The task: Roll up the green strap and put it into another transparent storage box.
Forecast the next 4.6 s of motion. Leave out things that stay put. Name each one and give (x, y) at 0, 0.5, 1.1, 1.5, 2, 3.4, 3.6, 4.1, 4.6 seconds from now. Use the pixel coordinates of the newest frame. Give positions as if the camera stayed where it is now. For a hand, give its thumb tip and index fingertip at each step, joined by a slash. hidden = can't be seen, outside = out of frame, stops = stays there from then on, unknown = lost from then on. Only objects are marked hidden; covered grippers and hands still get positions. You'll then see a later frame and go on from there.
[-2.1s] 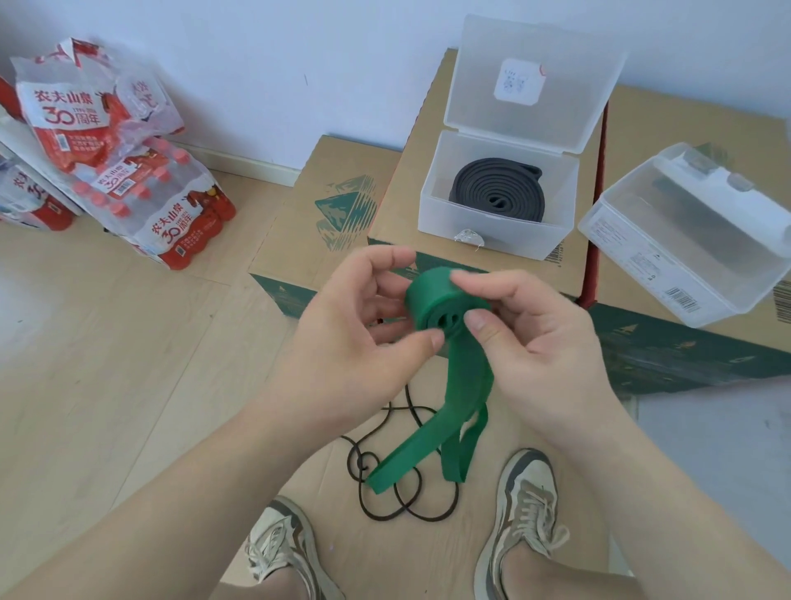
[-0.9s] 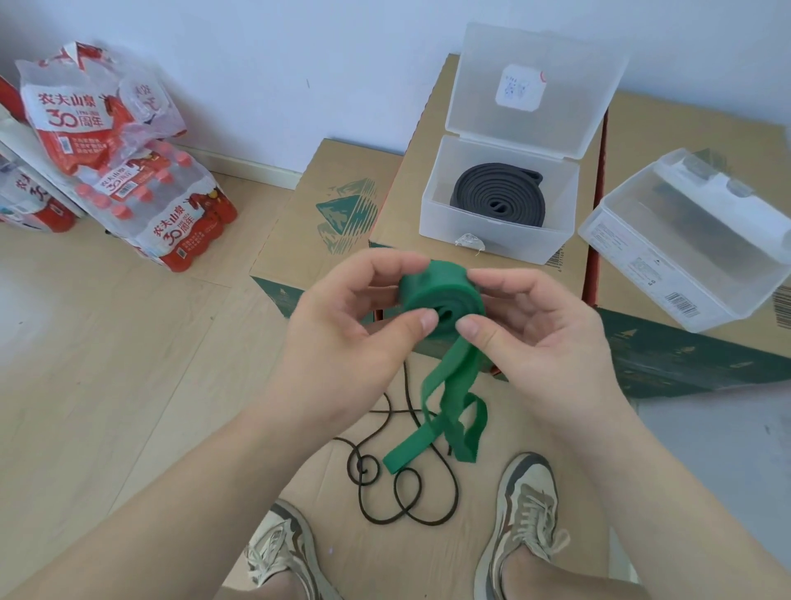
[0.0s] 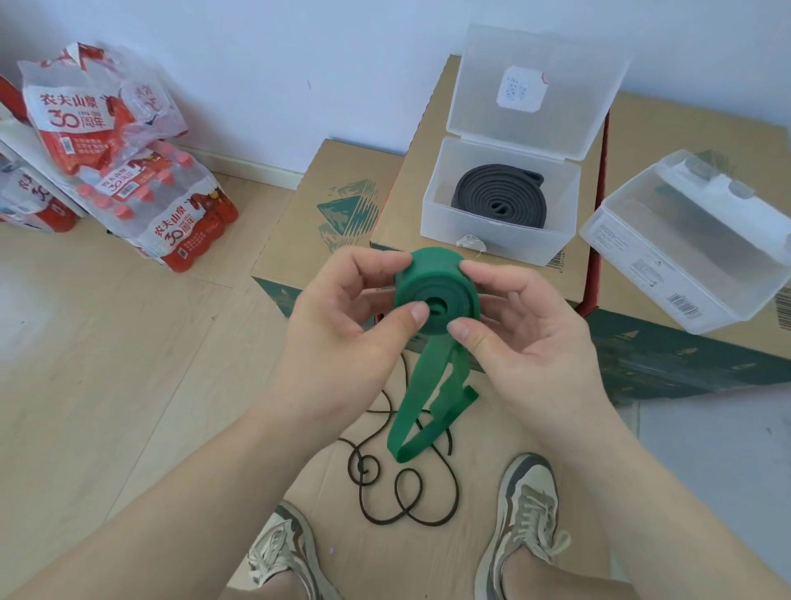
green strap: (436, 294) (441, 327) (441, 337) (441, 312) (441, 335) (446, 350) (447, 320) (442, 340) (446, 314)
left hand: (419, 310)/(410, 271) (426, 342)/(435, 299) (431, 350)/(442, 279) (445, 329)/(431, 265) (434, 356)/(445, 292) (437, 367)/(449, 309) (423, 329)/(437, 276) (432, 355)/(444, 294) (424, 331)/(425, 278)
right hand: (457, 327)/(465, 275) (459, 346)/(453, 303) (464, 345)/(435, 319) (471, 323)/(473, 284) (468, 336)/(459, 304) (466, 354)/(456, 327) (467, 327)/(484, 290) (476, 341)/(450, 315) (475, 327)/(462, 280)

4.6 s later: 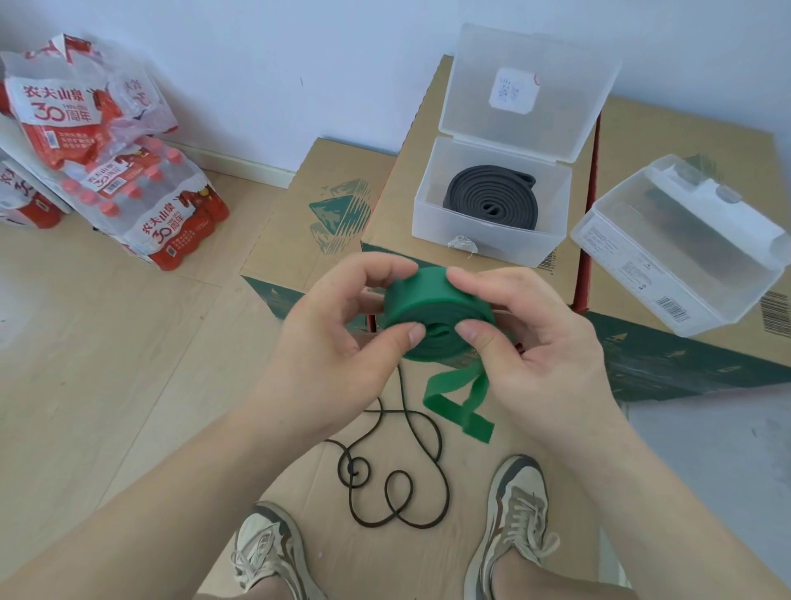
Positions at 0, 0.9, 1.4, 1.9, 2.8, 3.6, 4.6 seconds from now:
green strap: (436, 315) (437, 354) (439, 324) (434, 330) (433, 329) (437, 354) (422, 317)
left hand: (414, 332)/(415, 279) (423, 355)/(448, 295) (402, 320)/(415, 280) (407, 329)/(418, 284) (424, 329)/(403, 288) (420, 352)/(424, 311) (382, 306)/(397, 262)
right hand: (465, 329)/(452, 281) (449, 364)/(440, 328) (467, 333)/(462, 278) (458, 334)/(474, 289) (480, 312)/(471, 290) (457, 349)/(461, 321) (467, 326)/(473, 278)

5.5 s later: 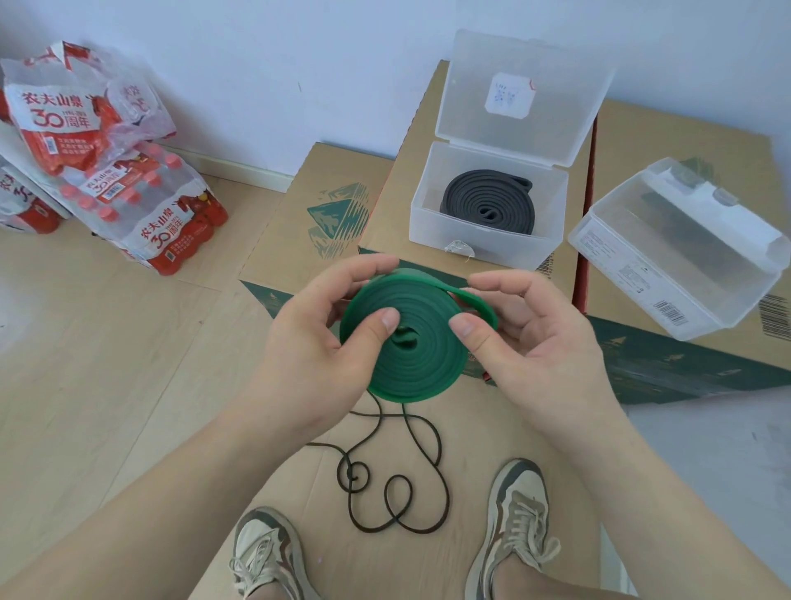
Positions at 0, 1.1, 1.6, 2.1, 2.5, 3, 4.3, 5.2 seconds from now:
green strap: (405, 335) (437, 386) (454, 353) (549, 365) (633, 286) (690, 262) (676, 303) (659, 289)
clear storage box with barcode label: (679, 251) (679, 251) (679, 251) (679, 251) (679, 251) (660, 277) (646, 262) (639, 271)
left hand: (389, 313)/(396, 264) (423, 377)/(442, 333) (436, 330)/(453, 291) (548, 343)/(586, 305) (670, 251)/(711, 215) (741, 223)/(787, 200) (697, 274)/(707, 262) (678, 296)/(705, 247)
right hand: (457, 325)/(470, 292) (449, 353)/(449, 328) (477, 322)/(487, 299) (608, 308)/(607, 289) (684, 325)/(690, 290) (693, 321)/outside (680, 309)/(736, 265) (661, 310)/(759, 257)

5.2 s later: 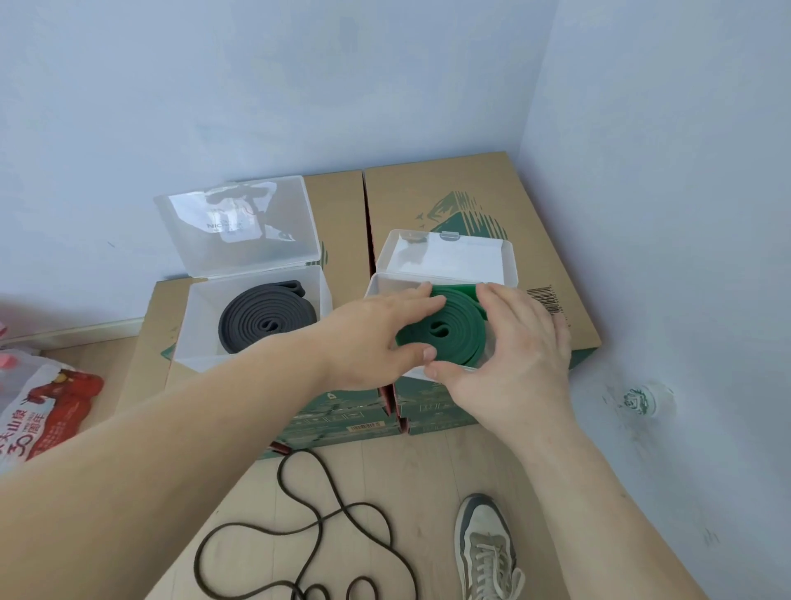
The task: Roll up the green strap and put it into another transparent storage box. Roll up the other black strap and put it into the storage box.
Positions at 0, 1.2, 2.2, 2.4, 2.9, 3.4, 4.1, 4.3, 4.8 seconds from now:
green strap: (442, 328) (455, 303) stops
clear storage box with barcode label: (442, 306) (450, 291) (472, 277) stops
thin black strap: (315, 532) (315, 532) (315, 532) (315, 532) (309, 536) (274, 527) outside outside outside
left hand: (433, 344)/(444, 288) (424, 322)/(422, 301) outside/(230, 596) outside/(252, 581) (278, 565)/(289, 527) (258, 552)/(265, 514) outside outside (118, 556)/(136, 574)
right hand: (424, 362)/(482, 282) (477, 348)/(497, 290) outside/(337, 590) (343, 576)/(355, 558) (334, 540)/(329, 546) (301, 520)/(288, 516) (176, 530)/(129, 527) (193, 545)/(198, 484) (159, 534)/(121, 510)

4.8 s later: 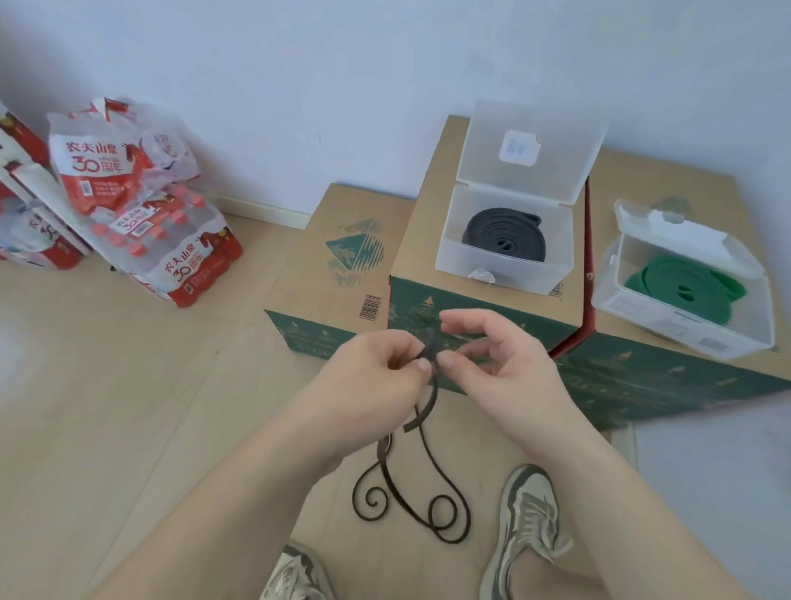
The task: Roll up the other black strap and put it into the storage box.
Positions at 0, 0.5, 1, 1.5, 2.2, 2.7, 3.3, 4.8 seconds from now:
thin black strap: (418, 418) (442, 401) (440, 405) (443, 392) (446, 375) (425, 392) (469, 364) (459, 378)
left hand: (420, 358)/(428, 376) (403, 412)/(414, 405) (468, 386)/(485, 364) (406, 409)/(413, 413) (448, 373)/(458, 359) (439, 345)/(463, 319) (430, 409)/(453, 402) (481, 376)/(513, 335)
right hand: (441, 358)/(433, 325) (519, 333)/(507, 325) (479, 385)/(454, 334) (551, 319)/(534, 316) (506, 342)/(502, 337) (526, 355)/(534, 296) (563, 310)/(548, 305) (499, 379)/(485, 354)

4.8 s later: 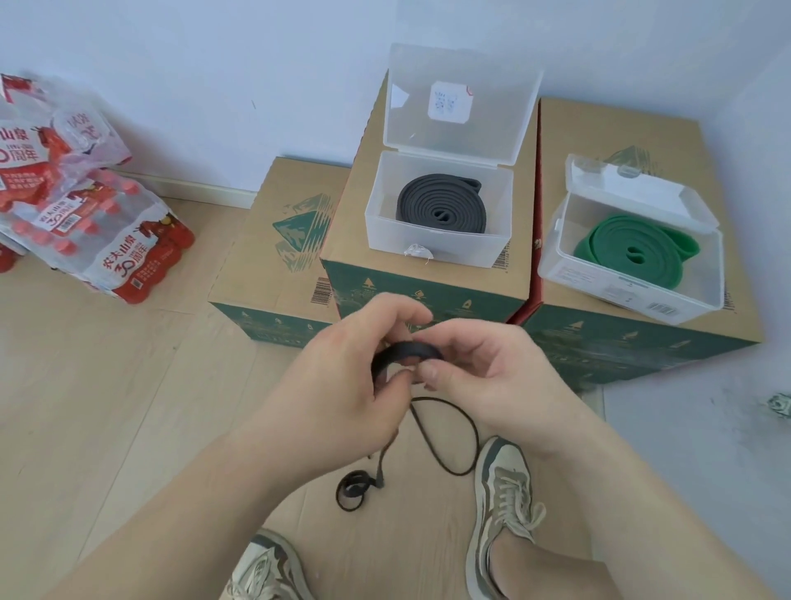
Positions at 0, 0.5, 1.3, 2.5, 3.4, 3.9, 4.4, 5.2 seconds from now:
thin black strap: (402, 365) (382, 329) (405, 357) (401, 391) (411, 396) (391, 396) (401, 388) (427, 397)
left hand: (401, 371)/(429, 324) (345, 371)/(366, 366) (320, 395)/(339, 401) (366, 353)/(383, 325) (390, 382)/(391, 371) (406, 373)/(393, 334) (370, 323)/(378, 311) (402, 361)/(408, 308)
right hand: (425, 370)/(410, 343) (494, 307)/(483, 297) (534, 275)/(528, 277) (472, 325)/(466, 282) (463, 332)/(453, 283) (408, 364)/(403, 348) (447, 342)/(430, 352) (430, 329)/(419, 312)

